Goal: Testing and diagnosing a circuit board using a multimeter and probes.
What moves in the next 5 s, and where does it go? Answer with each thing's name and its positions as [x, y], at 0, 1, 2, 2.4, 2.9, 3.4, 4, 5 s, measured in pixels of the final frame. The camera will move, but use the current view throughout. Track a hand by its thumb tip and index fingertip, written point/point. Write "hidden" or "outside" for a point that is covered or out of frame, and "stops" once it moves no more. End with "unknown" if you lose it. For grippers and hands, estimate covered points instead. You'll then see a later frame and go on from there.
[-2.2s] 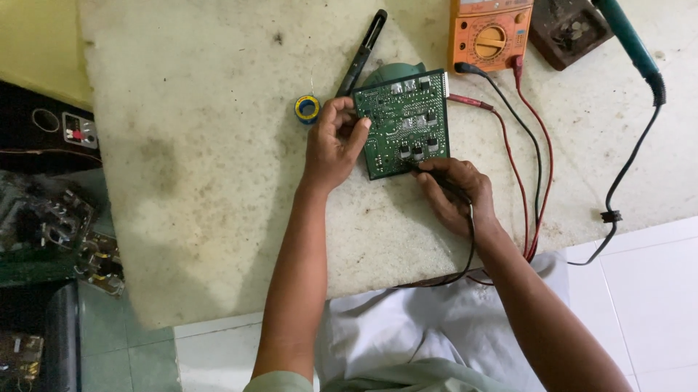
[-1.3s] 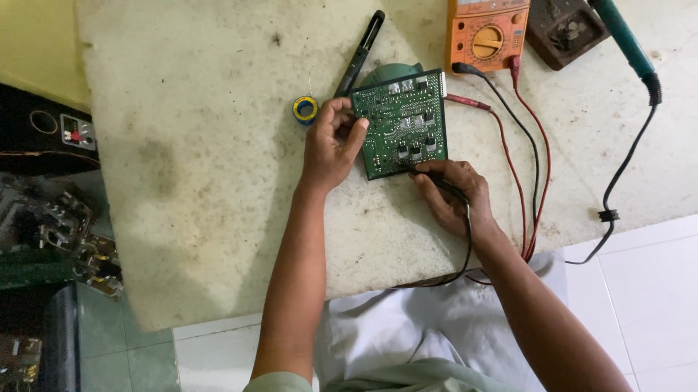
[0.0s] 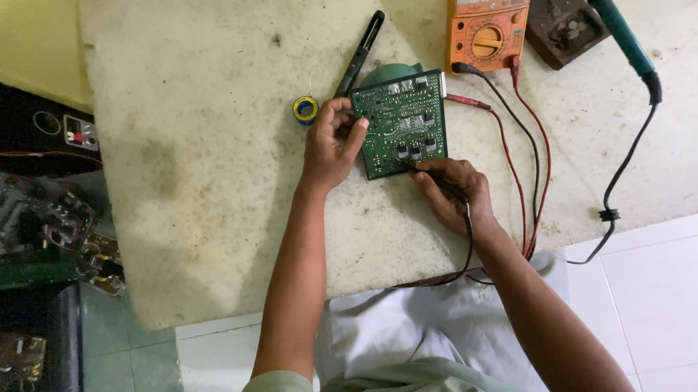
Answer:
black multimeter probe: [440, 181] [438, 183] [436, 183] [433, 182] [429, 184] [432, 178] [448, 177] [476, 173]
right hand: [417, 176]/[415, 169] [419, 180]/[416, 171] [418, 177]/[413, 168] [416, 176]/[410, 169] [411, 178]/[410, 164] [411, 172]/[410, 161] [429, 163]/[426, 151] [456, 151]/[460, 147]

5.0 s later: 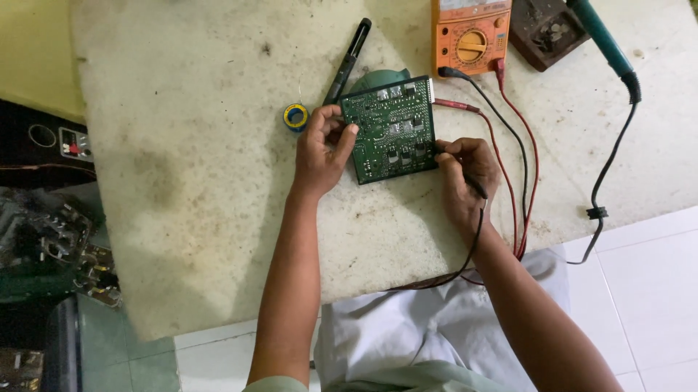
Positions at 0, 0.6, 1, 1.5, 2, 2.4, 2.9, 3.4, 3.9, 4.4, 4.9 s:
black multimeter probe: [466, 175] [464, 174] [463, 172] [460, 170] [463, 172] [460, 170] [465, 173] [463, 172] [456, 170] stops
right hand: [445, 154]/[449, 150] [443, 150]/[446, 146] [442, 149]/[445, 145] [439, 148]/[444, 145] [442, 148]/[446, 145] [440, 147]/[443, 145] [443, 151]/[447, 148] [442, 151]/[444, 147] [434, 150]/[438, 145] [429, 150]/[433, 147] [434, 148]/[439, 144]

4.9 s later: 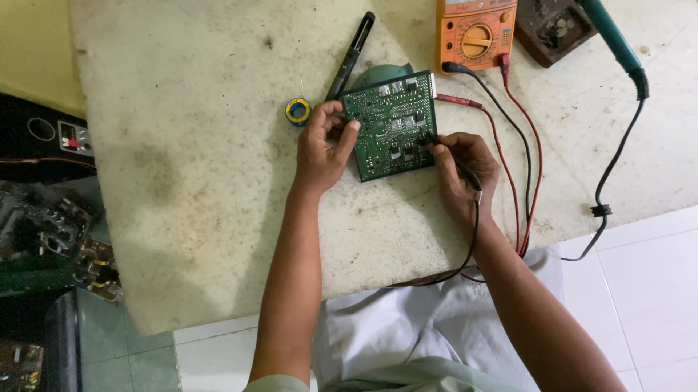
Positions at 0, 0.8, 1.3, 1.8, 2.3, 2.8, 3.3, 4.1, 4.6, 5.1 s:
black multimeter probe: [460, 167] [463, 165] [462, 169] [426, 168] [425, 164] [424, 165] [418, 166] [415, 177] stops
right hand: [437, 144]/[442, 141] [444, 142]/[447, 141] [439, 148]/[445, 144] [411, 166]/[412, 151] [411, 162]/[413, 147] [409, 163]/[410, 148] [403, 163]/[404, 145] [398, 172]/[395, 154] [396, 171]/[393, 153] [392, 174]/[389, 155]

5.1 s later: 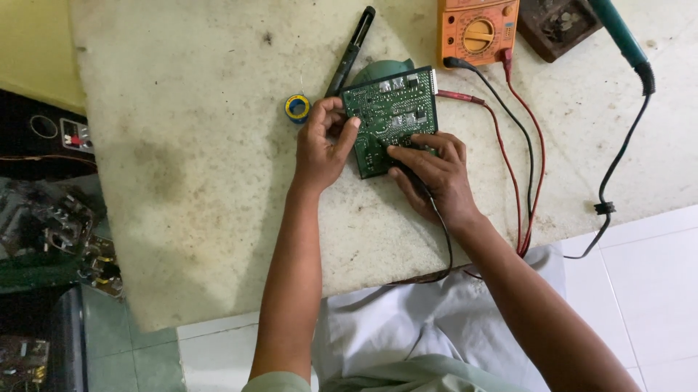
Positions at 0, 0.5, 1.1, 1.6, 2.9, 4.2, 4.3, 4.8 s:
right hand: [392, 170]/[389, 152] [391, 169]/[388, 152] [381, 164]/[381, 151] stops

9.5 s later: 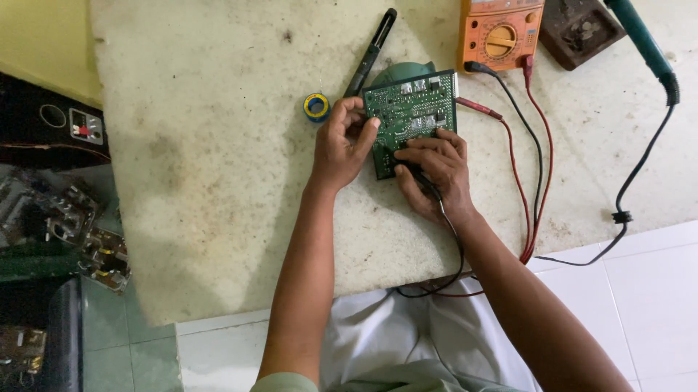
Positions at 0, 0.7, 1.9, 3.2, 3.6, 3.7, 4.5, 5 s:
black multimeter probe: [420, 177] [420, 176] [419, 176] [455, 166] [517, 162] [527, 146] [520, 104] [491, 110]
right hand: [396, 168]/[396, 156] [396, 166]/[395, 155] [397, 166]/[395, 155] [441, 156]/[443, 139] [510, 138]/[508, 123] [512, 117]/[511, 107] [499, 88]/[510, 72] [467, 86]/[478, 69]

